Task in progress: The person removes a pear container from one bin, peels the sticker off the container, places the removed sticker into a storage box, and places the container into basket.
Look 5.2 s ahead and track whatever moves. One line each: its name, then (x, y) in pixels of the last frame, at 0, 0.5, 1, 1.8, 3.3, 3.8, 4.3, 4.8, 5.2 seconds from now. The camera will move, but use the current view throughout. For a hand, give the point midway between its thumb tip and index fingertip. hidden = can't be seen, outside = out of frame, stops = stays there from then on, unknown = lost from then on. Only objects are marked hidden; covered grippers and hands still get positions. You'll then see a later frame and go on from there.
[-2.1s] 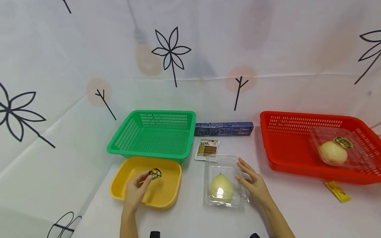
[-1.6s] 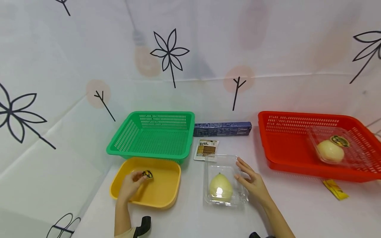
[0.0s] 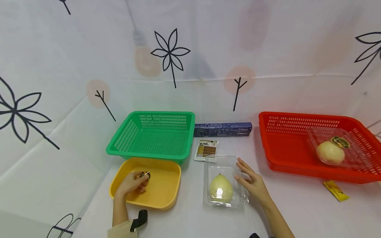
clear plastic container with pear: (225, 181) (225, 181) (225, 181) (225, 181) (226, 182) (226, 184) (222, 163) (201, 138) (181, 130)
left hand: (152, 178) (152, 178) (153, 178) (145, 164) (218, 177) (217, 187) (211, 170) (190, 148) (171, 139)
right hand: (243, 171) (243, 171) (243, 171) (243, 171) (246, 172) (248, 187) (245, 172) (221, 152) (201, 143)

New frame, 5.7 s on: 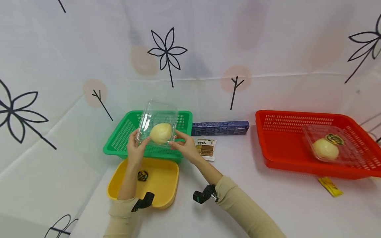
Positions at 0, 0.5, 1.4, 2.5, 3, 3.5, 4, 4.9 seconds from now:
clear plastic container with pear: (158, 124) (147, 127) (146, 135) stops
left hand: (148, 133) (138, 133) (136, 133) (136, 132) (146, 131) (170, 129) (195, 127) (247, 131)
right hand: (177, 136) (167, 135) (159, 139) (167, 135) (209, 132) (268, 136) (319, 134) (360, 139)

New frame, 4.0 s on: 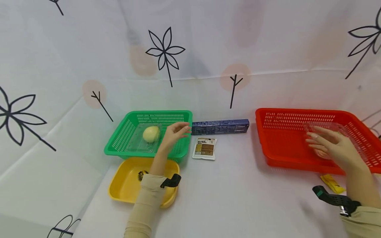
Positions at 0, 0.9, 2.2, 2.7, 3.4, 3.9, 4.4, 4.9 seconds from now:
clear plastic container with pear: (333, 138) (333, 138) (297, 139) (296, 139) (299, 129) (298, 127) (282, 132) (263, 140)
round black and yellow sticker: (335, 136) (335, 136) (299, 134) (298, 134) (303, 123) (301, 120) (285, 125) (265, 134)
left hand: (195, 126) (246, 129) (298, 137) (299, 140) (295, 133) (288, 134) (270, 137) (251, 146)
right hand: (320, 132) (362, 136) unknown

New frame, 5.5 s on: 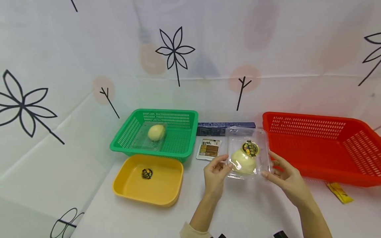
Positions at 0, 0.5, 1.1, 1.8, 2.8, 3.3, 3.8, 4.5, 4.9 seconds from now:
clear plastic container with pear: (248, 153) (235, 164) (230, 175) (230, 179) stops
round black and yellow sticker: (250, 149) (237, 159) (233, 170) (232, 173) stops
left hand: (236, 162) (226, 174) (222, 183) (222, 180) (234, 169) (235, 169) (236, 170) stops
right hand: (272, 163) (258, 174) (251, 184) (253, 181) (250, 175) stops

